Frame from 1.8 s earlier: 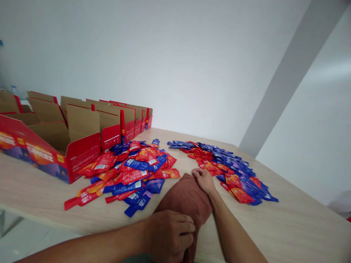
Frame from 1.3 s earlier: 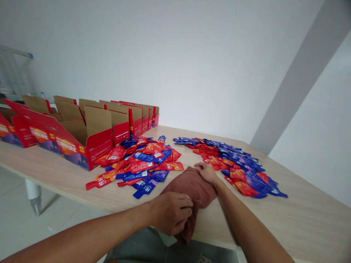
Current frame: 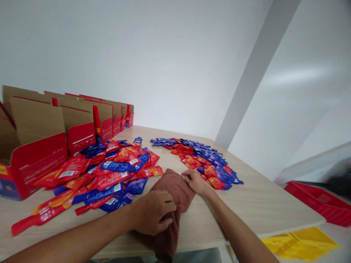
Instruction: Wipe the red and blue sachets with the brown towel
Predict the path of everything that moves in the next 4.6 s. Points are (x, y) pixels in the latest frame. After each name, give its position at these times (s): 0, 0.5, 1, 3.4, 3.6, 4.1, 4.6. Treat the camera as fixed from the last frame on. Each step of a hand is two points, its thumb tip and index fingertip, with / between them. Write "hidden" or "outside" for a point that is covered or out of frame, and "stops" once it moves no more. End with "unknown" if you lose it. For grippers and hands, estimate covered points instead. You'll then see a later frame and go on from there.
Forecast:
brown towel: (170, 201) (166, 202) (167, 203) (174, 193) (171, 188) (171, 183) (175, 188)
red and orange sachet: (210, 172) (210, 169) (210, 170) (154, 170) (160, 168) (162, 154) (164, 161)
left hand: (170, 224)/(171, 217) (166, 179)/(168, 174) (174, 178)/(170, 173) (153, 156)/(160, 160) (160, 154)/(165, 157) (160, 149)/(168, 155) (167, 150)/(163, 160)
right hand: (182, 176)/(182, 174) (203, 173)/(208, 171) (210, 162)/(208, 168) (167, 166)/(165, 162) (164, 162)/(163, 156) (161, 160)/(160, 149) (182, 154)/(175, 162)

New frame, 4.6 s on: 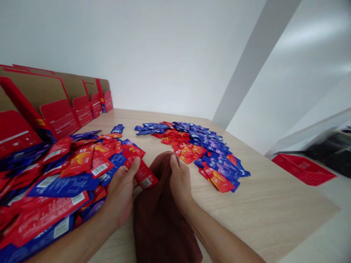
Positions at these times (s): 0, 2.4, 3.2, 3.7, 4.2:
brown towel: (162, 216) (189, 172) (175, 190) (183, 175) (176, 173)
red and orange sachet: (142, 172) hidden (172, 149) (171, 147) (171, 145)
right hand: (172, 155)/(162, 166) (207, 144)/(198, 142) (187, 150)/(176, 147) (186, 148)/(176, 149) (177, 155)/(165, 161)

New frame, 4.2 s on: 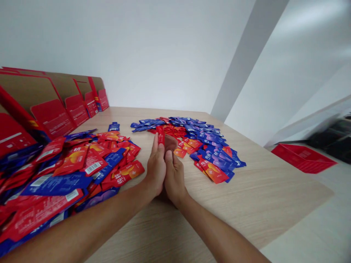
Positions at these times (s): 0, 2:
brown towel: (167, 167) (147, 190)
red and orange sachet: (161, 139) (175, 147)
left hand: (161, 144)/(163, 135) (139, 133)/(139, 131)
right hand: (168, 149)/(157, 155) (148, 170)/(144, 189)

